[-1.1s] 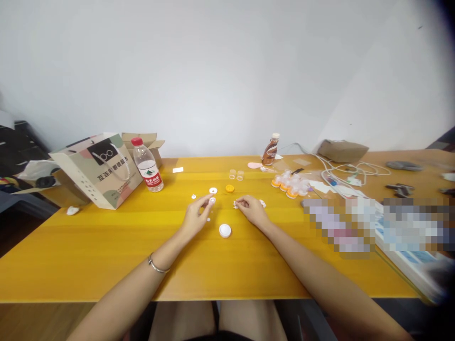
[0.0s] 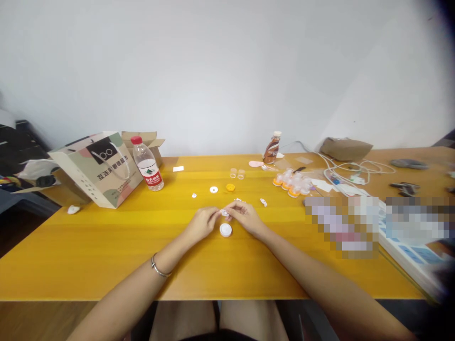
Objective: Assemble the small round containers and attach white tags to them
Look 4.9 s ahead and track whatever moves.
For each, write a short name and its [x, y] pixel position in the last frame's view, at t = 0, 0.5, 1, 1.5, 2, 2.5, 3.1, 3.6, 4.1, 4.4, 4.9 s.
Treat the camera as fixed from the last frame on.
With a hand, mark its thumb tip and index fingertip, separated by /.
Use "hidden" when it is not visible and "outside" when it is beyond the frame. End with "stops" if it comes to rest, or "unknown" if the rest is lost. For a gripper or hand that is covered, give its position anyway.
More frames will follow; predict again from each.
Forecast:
white round cap: [225, 229] [225, 229] [225, 229] [225, 229] [225, 229] [225, 229] [226, 230] [226, 229] [244, 190] [239, 187] [238, 188]
small white plastic holder: [225, 213] [225, 214] [220, 206] [222, 208] [228, 214] [272, 188] [271, 202] stops
small white printed tag: hidden [226, 214] [235, 203] [233, 206] [233, 206] [234, 207] [234, 207] [234, 207] hidden hidden hidden
left hand: [221, 213]/[222, 220] [222, 212]/[224, 218] [217, 207]/[218, 214] [219, 209]/[220, 216] [224, 214]/[225, 223] [224, 215]/[223, 220] [227, 231]/[226, 221] [226, 240]/[225, 226] [226, 238]/[226, 227] [226, 237]/[226, 226] [228, 235]/[229, 228]
right hand: [226, 209]/[225, 212] [225, 210]/[226, 210] [235, 202]/[232, 201] [235, 204]/[232, 202] [228, 217]/[225, 214] [273, 186]/[275, 192] [270, 200]/[278, 206] [230, 242]/[228, 227] [242, 194]/[244, 191] [237, 189]/[241, 189] [235, 235]/[229, 223]

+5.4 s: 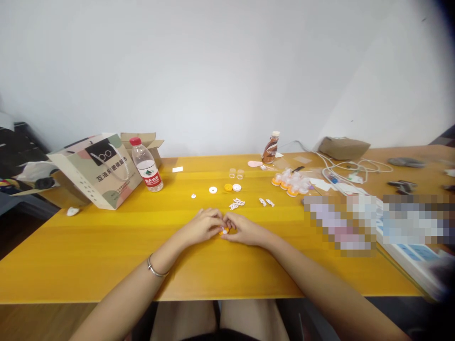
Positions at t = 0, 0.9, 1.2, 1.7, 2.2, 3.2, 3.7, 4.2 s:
left hand: [223, 230]/[228, 230] [217, 237]/[217, 235] [221, 234]/[222, 234] [215, 237]/[220, 234] [212, 232]/[214, 232] [215, 228]/[218, 228] [225, 234]/[225, 234] [222, 231]/[222, 230]

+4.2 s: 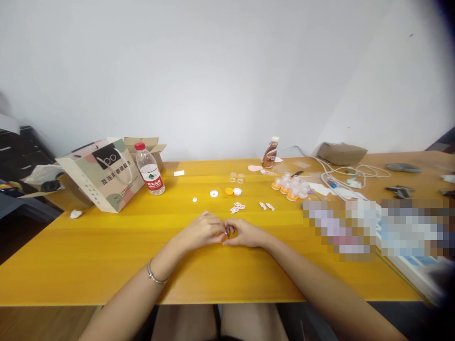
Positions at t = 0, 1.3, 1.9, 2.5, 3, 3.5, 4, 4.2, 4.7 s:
orange round disc: [224, 238] [223, 238] [223, 235] [224, 233] [227, 220] [218, 207] [210, 197] [207, 193] [207, 193]
small white wheel: hidden hidden hidden hidden [223, 236] [223, 236] [223, 236] [223, 236] [212, 220]
left hand: [223, 235]/[223, 234] [223, 236]/[220, 235] [211, 219]/[210, 220] [210, 214]/[211, 215] [220, 225]/[224, 225] [206, 194]/[206, 199] [209, 195]/[208, 198] [220, 210]/[220, 212] [211, 218]/[213, 220]
right hand: [225, 243]/[225, 235] [224, 243]/[226, 234] [226, 243]/[224, 234] [227, 239]/[224, 229] [226, 226]/[225, 218] [235, 204]/[234, 202] [294, 188]/[300, 187] [289, 192]/[296, 188] [284, 190]/[292, 186]

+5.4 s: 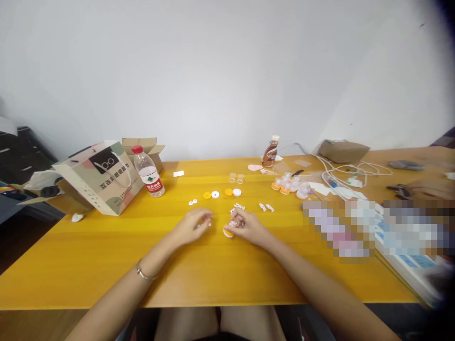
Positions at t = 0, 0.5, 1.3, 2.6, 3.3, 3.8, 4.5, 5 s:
round container with orange base: [229, 230] [224, 240] [225, 242] stops
clear plastic lid: [234, 223] [230, 232] [228, 238] [227, 238] [228, 238] [229, 232] [248, 182] [242, 182]
left hand: [209, 221]/[213, 216] [227, 245]/[222, 242] [229, 249]/[227, 240] [226, 250]/[227, 242] [226, 251]/[227, 244] [225, 251]/[224, 245] [226, 251]/[227, 243] [226, 251]/[227, 243]
right hand: [227, 227]/[233, 223] [224, 240]/[228, 235] [227, 244]/[223, 226] [225, 244]/[224, 230] [223, 242]/[224, 231] [228, 240]/[226, 233] [249, 185]/[249, 178] [231, 211]/[233, 210]

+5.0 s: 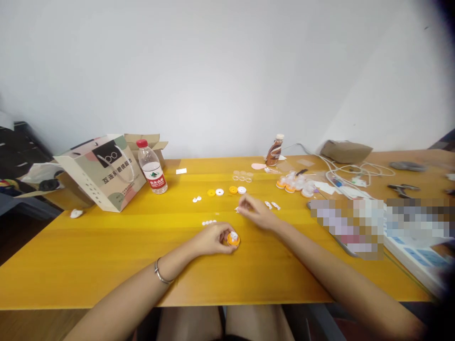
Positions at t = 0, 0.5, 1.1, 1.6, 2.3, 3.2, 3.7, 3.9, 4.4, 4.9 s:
small white plastic holder: [234, 236] [243, 220] [236, 222] [232, 224] [234, 226] [235, 227] [233, 222] stops
left hand: [234, 248]/[234, 240] [236, 250]/[231, 240] [233, 229]/[234, 219] [231, 228]/[234, 221] [231, 230]/[236, 222] [232, 231]/[238, 224] [230, 227]/[235, 219] [229, 226]/[234, 219] [228, 220]/[230, 212] [229, 224]/[236, 219]
right hand: [238, 207]/[239, 206] [237, 221]/[240, 224] [237, 225]/[234, 227] [234, 225]/[226, 222] [235, 223]/[228, 226] [235, 223]/[230, 226] [236, 221]/[231, 218] [235, 222]/[231, 217] [233, 226]/[232, 218] [234, 216]/[235, 216]

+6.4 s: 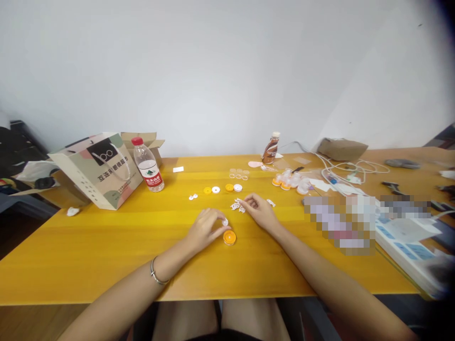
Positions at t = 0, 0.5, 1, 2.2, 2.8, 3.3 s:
small white plastic holder: [225, 223] [228, 218] [227, 220] [227, 216] [226, 215] [220, 212]
left hand: [228, 228]/[225, 222] [222, 219]/[223, 215] [221, 217]/[223, 218] [225, 220]/[226, 214] [223, 218]/[226, 213] [221, 217]/[220, 211]
right hand: [240, 203]/[243, 205] [228, 221]/[225, 219] [230, 219]/[226, 221] [230, 222]/[226, 215] [230, 221]/[226, 214] [246, 201]/[247, 198]

